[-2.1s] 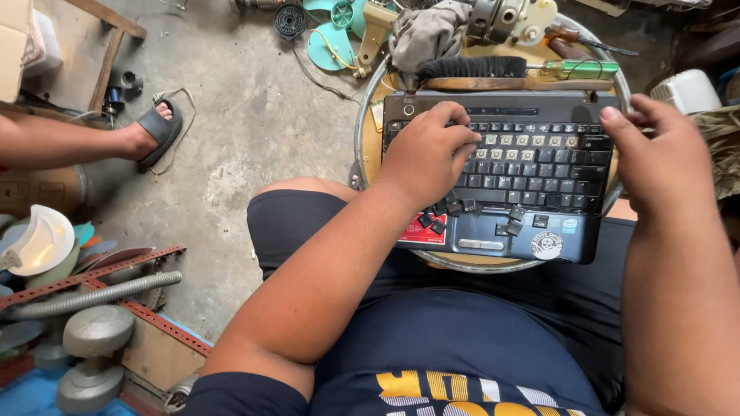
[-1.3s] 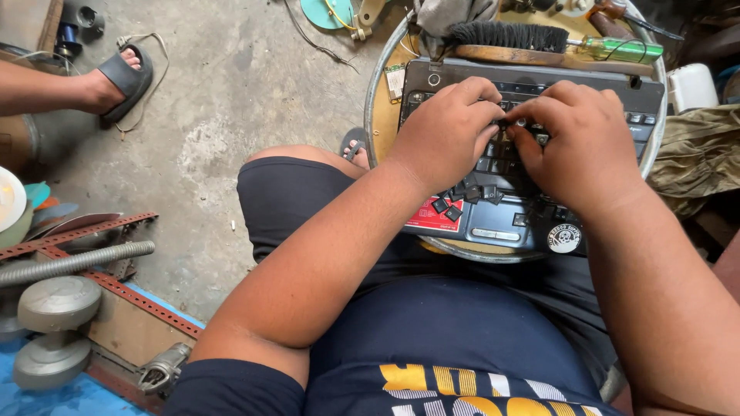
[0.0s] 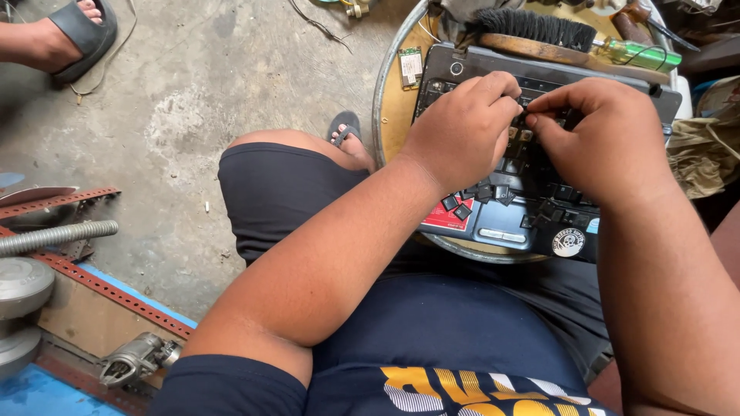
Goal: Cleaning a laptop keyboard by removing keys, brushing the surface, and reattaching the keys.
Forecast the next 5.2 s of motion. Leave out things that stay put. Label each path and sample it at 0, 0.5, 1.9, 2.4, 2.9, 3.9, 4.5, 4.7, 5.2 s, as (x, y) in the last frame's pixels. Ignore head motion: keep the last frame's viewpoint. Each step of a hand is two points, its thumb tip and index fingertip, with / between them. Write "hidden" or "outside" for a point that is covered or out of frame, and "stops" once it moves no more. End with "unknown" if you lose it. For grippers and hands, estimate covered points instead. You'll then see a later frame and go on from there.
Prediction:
left hand: (499, 121)/(511, 110) (496, 117)/(510, 108) (501, 113)/(517, 106) (508, 111)/(515, 110) (514, 121)/(514, 110) (510, 106)/(509, 108) stops

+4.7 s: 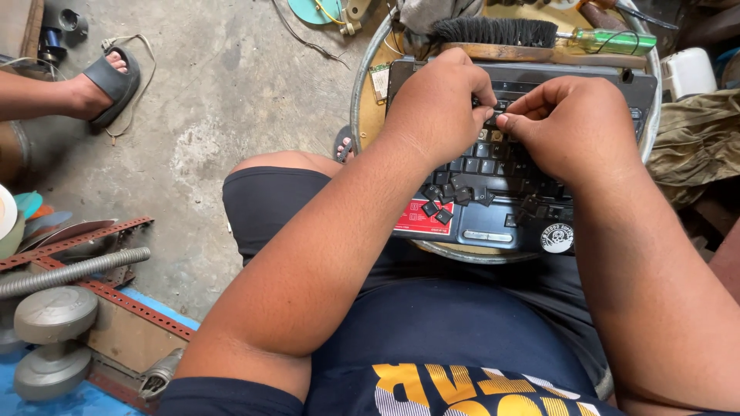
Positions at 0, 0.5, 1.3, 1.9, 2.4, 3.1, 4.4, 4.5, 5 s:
small black keycap: (495, 116) (497, 114) (495, 119) (494, 118) (496, 117) (497, 121) (495, 131) (503, 137) (565, 176)
left hand: (482, 112)/(480, 114) (482, 112)/(481, 113) (483, 116)/(480, 117) (479, 117)/(480, 115) (481, 117)/(481, 117) (482, 120)/(478, 123) (469, 127)/(479, 110) (473, 128)/(482, 112) (488, 141)/(487, 101)
right hand: (510, 124)/(521, 125) (514, 121)/(522, 122) (507, 130)/(517, 125) (509, 131)/(513, 117) (508, 126)/(514, 117) (505, 128)/(517, 123) (507, 133)/(509, 128) (515, 145)/(514, 139) (566, 184)/(578, 184)

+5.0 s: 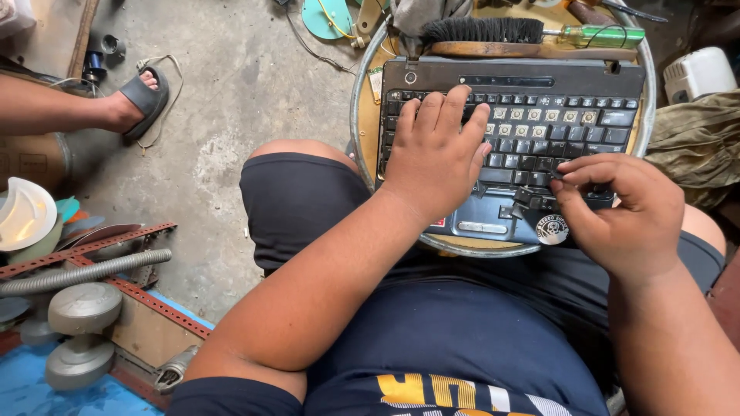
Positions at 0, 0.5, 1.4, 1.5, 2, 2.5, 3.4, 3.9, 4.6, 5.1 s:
wooden brush with black bristles: (509, 43) (509, 43) (504, 54) (504, 53) (546, 34) (535, 151) (559, 157) (580, 150) (601, 156) (610, 161)
small black keycap: (556, 176) (537, 175) hidden hidden hidden hidden hidden hidden hidden hidden
left hand: (482, 143)/(480, 104) (500, 163)/(510, 133) (471, 161)/(473, 147) (472, 160)/(471, 147) (459, 158)/(460, 144) (434, 179)/(435, 166) (433, 210)/(428, 197) (428, 171)/(425, 167) (430, 125)/(429, 113) (433, 116)/(438, 107)
right hand: (561, 184)/(572, 184) (544, 184)/(552, 179) (543, 71)/(565, 36) (544, 71)/(566, 30) (598, 54)/(638, 9) (574, 187)/(574, 147) (593, 196)/(603, 158) (607, 195)/(624, 153) (611, 206)/(639, 167) (616, 211)/(647, 172)

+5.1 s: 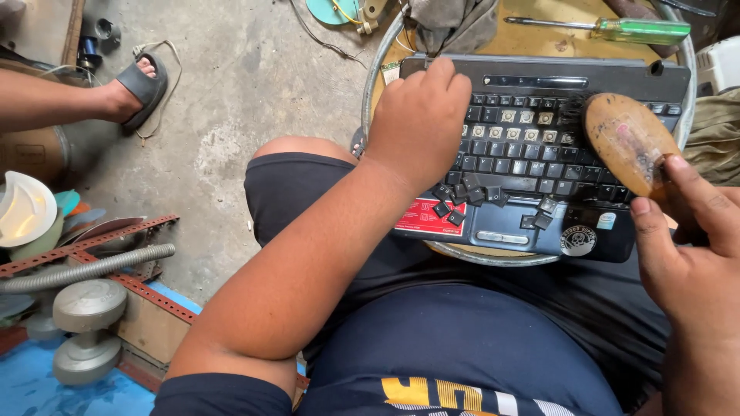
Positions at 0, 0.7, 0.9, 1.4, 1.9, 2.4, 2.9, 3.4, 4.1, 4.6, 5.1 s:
wooden brush with black bristles: (638, 154) (602, 139) (559, 148) (555, 151) (594, 146) (570, 146) (659, 134) (693, 131) (566, 31) (563, 36) (563, 36)
black laptop base with keyboard: (536, 154) (536, 154) (536, 154) (536, 154) (536, 154) (536, 154) (536, 154) (536, 154) (536, 154) (517, 142) (513, 145)
left hand: (447, 106)/(454, 96) (467, 107)/(471, 90) (461, 121)/(482, 91) (455, 128)/(480, 88) (453, 134)/(477, 89) (452, 134)/(475, 89) (450, 133)/(476, 87) (451, 137)/(475, 89) (454, 139)/(477, 93) (485, 125)/(490, 98) (548, 156)/(554, 100)
right hand: (641, 206)/(677, 165) (628, 180)/(643, 142) (584, 182)/(591, 150) (576, 184)/(584, 152) (617, 180)/(635, 148) (596, 179)/(611, 144) (677, 179)/(707, 143) (698, 179)/(735, 143) (619, 53)/(614, 8) (660, 86)/(658, 75) (637, 116)/(658, 75)

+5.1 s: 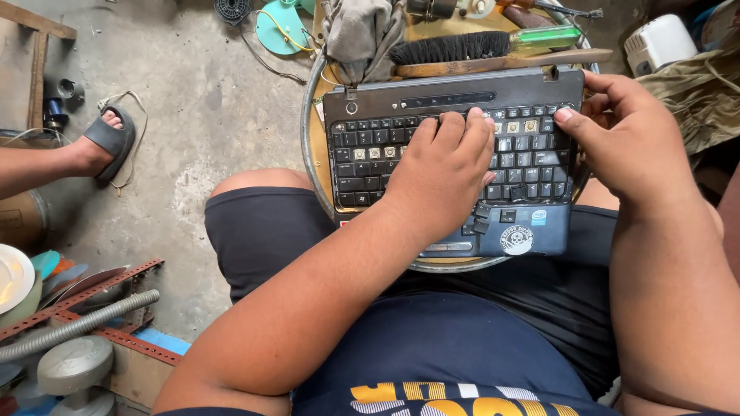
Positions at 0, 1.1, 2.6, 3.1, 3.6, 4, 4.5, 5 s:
left hand: (488, 170)/(483, 119) (512, 178)/(524, 121) (501, 195)/(492, 135) (502, 198)/(494, 135) (444, 185)/(451, 133) (395, 207)/(401, 182) (422, 221)/(427, 197) (430, 209)/(413, 148)
right hand: (566, 121)/(580, 82) (565, 134)/(570, 84) (534, 141)/(549, 113) (534, 139)/(547, 112) (529, 143)/(555, 111) (527, 141)/(552, 110) (530, 134)/(552, 111) (528, 131)/(550, 107)

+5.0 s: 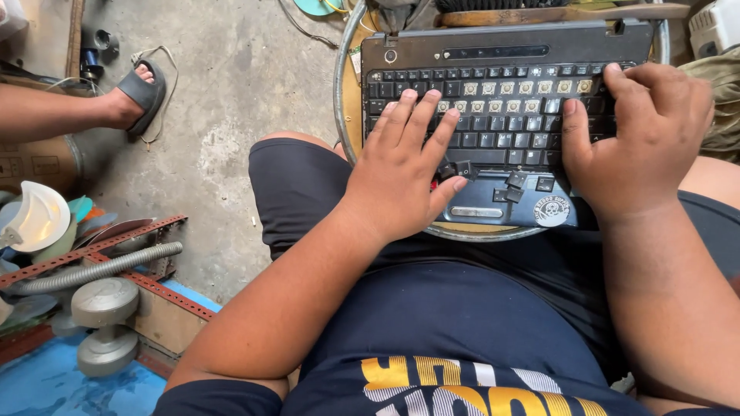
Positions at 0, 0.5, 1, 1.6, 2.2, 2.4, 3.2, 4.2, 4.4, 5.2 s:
small black keycap: hidden hidden hidden hidden hidden (412, 187) hidden (467, 89) stops
left hand: (462, 176)/(451, 108) (464, 174)/(445, 105) (460, 176)/(447, 108) (457, 172)/(447, 113) (459, 258)/(435, 241) (408, 199)/(404, 189) (428, 148)/(429, 137) (439, 103)/(439, 105) stops
right hand: (578, 97)/(609, 68) (575, 142)/(584, 122) (525, 193)/(523, 177) (495, 211)/(499, 202) (469, 287)/(471, 267) (526, 218)/(533, 205) (522, 182)/(521, 169) (492, 95)/(495, 89) (498, 92)/(504, 92) (492, 94)/(502, 98)

